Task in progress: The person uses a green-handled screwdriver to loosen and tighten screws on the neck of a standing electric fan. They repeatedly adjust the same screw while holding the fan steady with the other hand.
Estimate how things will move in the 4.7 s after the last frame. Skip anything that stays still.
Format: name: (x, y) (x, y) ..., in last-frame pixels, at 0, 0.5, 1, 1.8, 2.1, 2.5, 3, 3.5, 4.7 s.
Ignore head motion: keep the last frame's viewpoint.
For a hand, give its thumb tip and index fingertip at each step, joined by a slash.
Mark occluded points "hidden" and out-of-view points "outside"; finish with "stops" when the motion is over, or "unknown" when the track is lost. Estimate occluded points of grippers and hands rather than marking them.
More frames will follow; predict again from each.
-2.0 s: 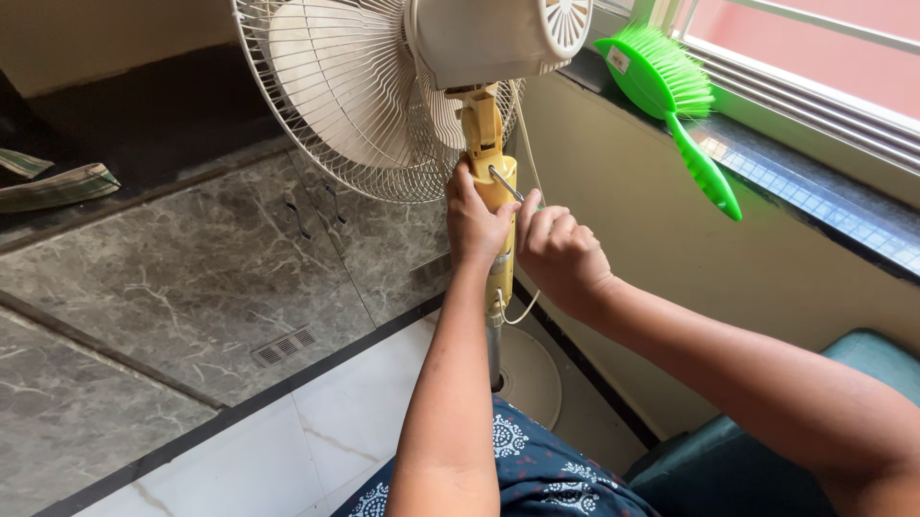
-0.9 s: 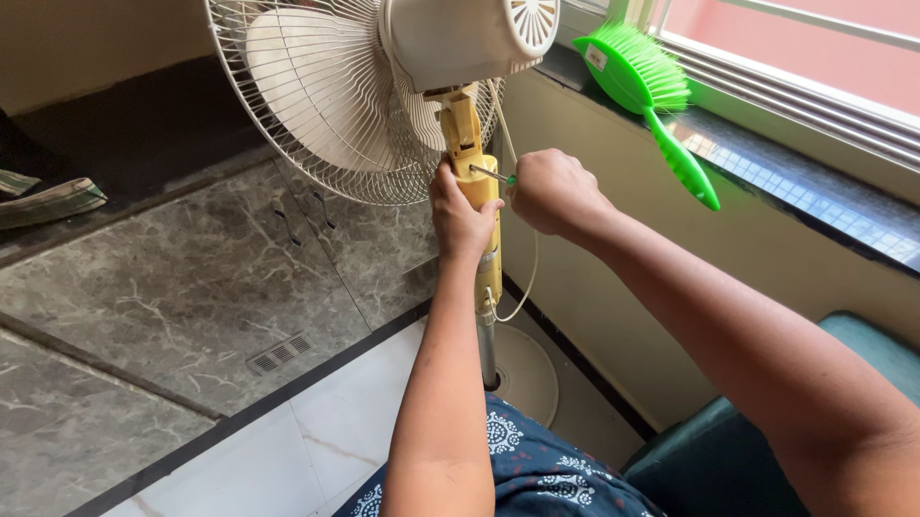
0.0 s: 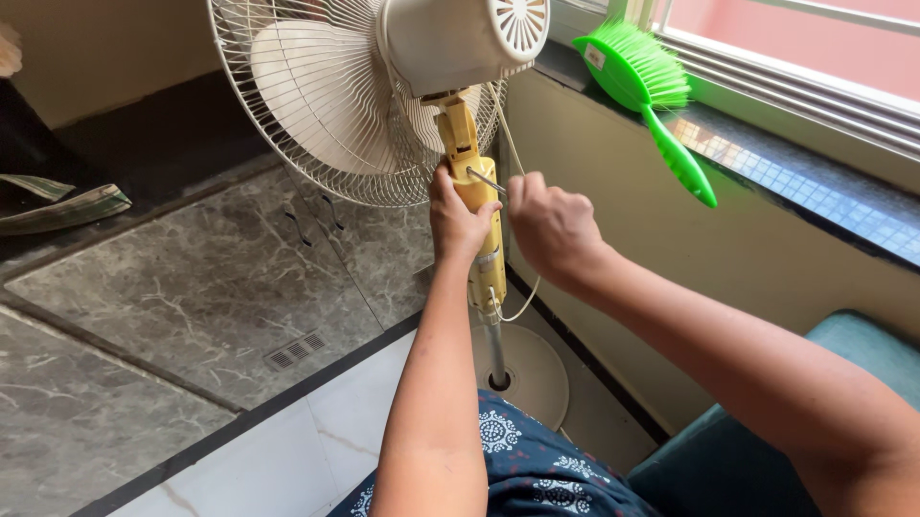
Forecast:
green-handled screwdriver: (505, 192) (480, 198) (501, 197) (533, 196) (552, 200) (544, 200) (541, 202) (540, 200) (532, 214)
right hand: (526, 210)/(529, 202) (493, 215)/(489, 222) (483, 170)/(494, 165) (537, 192)/(553, 207) (557, 198)/(571, 208) (544, 206)/(564, 199) (539, 209)/(559, 206) (540, 209)/(554, 198) (534, 223)/(536, 205)

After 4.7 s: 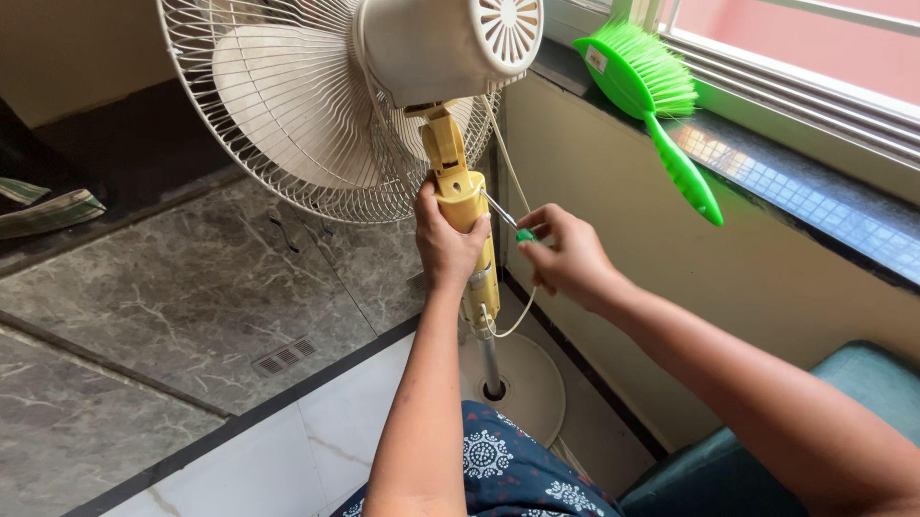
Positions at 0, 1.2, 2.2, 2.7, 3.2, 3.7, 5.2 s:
green-handled screwdriver: (523, 234) (548, 206) (545, 201) (549, 204) (547, 201) (542, 211) (542, 207)
right hand: (526, 244)/(529, 224) (564, 224)/(575, 198) (568, 213)/(563, 196) (561, 222)/(573, 197) (548, 207)/(575, 207) (558, 228)/(561, 205) (554, 215)/(563, 206)

